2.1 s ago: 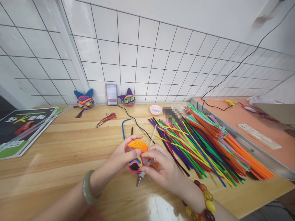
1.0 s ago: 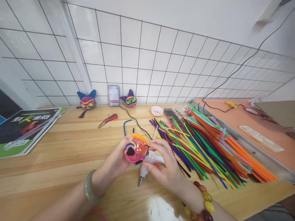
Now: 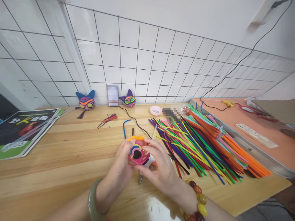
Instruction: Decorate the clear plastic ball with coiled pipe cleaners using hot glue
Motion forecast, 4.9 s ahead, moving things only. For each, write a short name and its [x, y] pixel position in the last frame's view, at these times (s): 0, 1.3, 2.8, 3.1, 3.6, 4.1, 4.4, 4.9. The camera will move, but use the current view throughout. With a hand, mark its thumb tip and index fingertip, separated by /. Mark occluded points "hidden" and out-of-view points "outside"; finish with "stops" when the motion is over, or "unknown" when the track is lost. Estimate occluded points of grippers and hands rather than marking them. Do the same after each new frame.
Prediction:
clear plastic ball decorated with pipe cleaners: [137, 150] [143, 144] [131, 134] [123, 129] [141, 144] [131, 134] [138, 140] [140, 144]
left hand: [136, 140]/[139, 139] [138, 136]/[145, 133] [127, 130]/[129, 127] [120, 125]/[123, 122] [139, 140]/[138, 134] [127, 128]/[132, 127] [135, 134]/[137, 131] [140, 139]/[138, 133]
right hand: [139, 164]/[142, 149] [153, 154]/[156, 138] [152, 163]/[149, 168] [152, 169]/[148, 174] [149, 154]/[145, 155] [148, 164]/[146, 169] [150, 156]/[146, 156] [150, 154]/[147, 157]

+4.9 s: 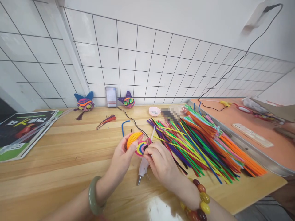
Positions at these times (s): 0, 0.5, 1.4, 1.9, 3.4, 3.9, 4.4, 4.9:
clear plastic ball decorated with pipe cleaners: [138, 144] [140, 144] [139, 146] [136, 141] [130, 139] [131, 139] [131, 139] [127, 135]
left hand: [138, 139]/[136, 133] [137, 138]/[141, 138] [139, 139]/[141, 137] [130, 134]/[136, 135] [129, 132]/[133, 129] [127, 131]/[132, 129] [129, 132]/[133, 129] [119, 128]/[129, 128]
right hand: [148, 154]/[145, 158] [150, 158]/[146, 162] [149, 154]/[146, 159] [145, 161]/[142, 165] [136, 139]/[132, 142] [140, 130]/[140, 132] [140, 131]/[140, 136] [148, 124]/[148, 111]

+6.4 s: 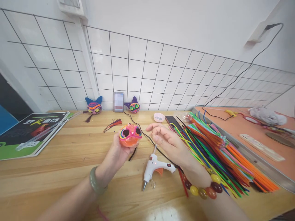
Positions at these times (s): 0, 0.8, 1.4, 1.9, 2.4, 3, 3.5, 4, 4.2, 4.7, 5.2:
clear plastic ball decorated with pipe cleaners: [130, 136] [135, 141] [136, 138] [137, 139] [138, 137] [138, 136] [132, 139] [133, 144] [134, 142] [137, 133] [136, 134]
left hand: [123, 130]/[131, 127] [130, 135]/[138, 133] [134, 134]/[134, 129] [138, 137]/[134, 127] [132, 131]/[138, 129] [127, 127]/[139, 126] [126, 133]/[134, 131] [125, 136]/[134, 139] [127, 131]/[136, 133] [135, 137]/[134, 121] [142, 143]/[133, 122]
right hand: [153, 136]/[154, 143] [140, 147]/[138, 147] [145, 140]/[146, 125] [142, 147]/[139, 126] [141, 144]/[140, 126] [142, 146]/[140, 126] [135, 154]/[139, 127] [137, 158]/[134, 133] [140, 152]/[135, 133] [149, 140]/[143, 124] [147, 141]/[140, 126]

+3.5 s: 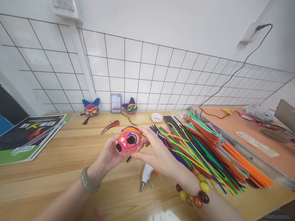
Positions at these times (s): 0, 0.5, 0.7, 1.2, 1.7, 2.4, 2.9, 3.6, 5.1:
clear plastic ball decorated with pipe cleaners: [129, 141] [129, 145] [131, 143] [133, 134] [132, 135] [121, 127] [113, 124] [134, 135] [130, 136]
left hand: [123, 134]/[130, 133] [122, 138]/[131, 140] [124, 133]/[133, 134] [131, 138]/[130, 122] [138, 143]/[130, 123] [127, 133]/[122, 118] [118, 126]/[113, 116] [131, 140]/[135, 128] [138, 143]/[125, 123]
right hand: [132, 155]/[135, 128] [133, 159]/[130, 134] [136, 153]/[131, 134] [145, 140]/[139, 125] [143, 141]/[136, 127] [146, 135]/[142, 125] [154, 129]/[151, 123] [143, 145]/[143, 123] [161, 133]/[155, 126]

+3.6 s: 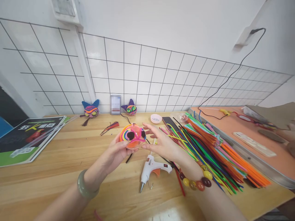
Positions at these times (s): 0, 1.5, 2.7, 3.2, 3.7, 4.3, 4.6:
clear plastic ball decorated with pipe cleaners: [133, 136] [129, 137] [118, 135] [118, 136] [118, 136] [121, 136] [129, 141]
short black pipe cleaner: [129, 158] [129, 158] [129, 158] [129, 158] [131, 151] [131, 152] [132, 139]
left hand: [130, 140]/[134, 129] [137, 144]/[125, 125] [126, 136]/[121, 131] [126, 136]/[122, 131] [127, 137]/[121, 130] [129, 138]/[121, 129] [136, 148]/[130, 132]
right hand: [142, 146]/[142, 124] [160, 134]/[154, 127] [163, 137]/[158, 135] [163, 139]/[156, 136] [139, 152]/[131, 153] [138, 151]/[137, 154] [139, 139]/[137, 143]

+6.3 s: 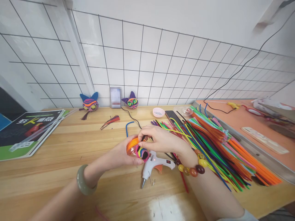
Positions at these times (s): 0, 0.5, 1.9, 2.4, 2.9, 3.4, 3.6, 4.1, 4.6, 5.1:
clear plastic ball decorated with pipe cleaners: [137, 150] [120, 127] [119, 126] [128, 131] [137, 143] [140, 148] [140, 148] [139, 146] [139, 144] [138, 143]
short black pipe cleaner: [144, 140] [151, 123] [135, 139] hidden hidden hidden hidden hidden hidden hidden
long green pipe cleaner: hidden hidden hidden [190, 135] [157, 109] [154, 107] [151, 109] [192, 137] [176, 138] [175, 139]
left hand: [145, 162]/[147, 142] [128, 129]/[122, 121] [127, 127]/[113, 117] [138, 137]/[123, 118] [147, 155]/[135, 125] [149, 160]/[146, 129] [148, 154]/[147, 132] [146, 152]/[143, 130] [145, 149]/[142, 128] [143, 145]/[139, 125]
right hand: [140, 144]/[140, 144] [149, 127]/[143, 125] unknown

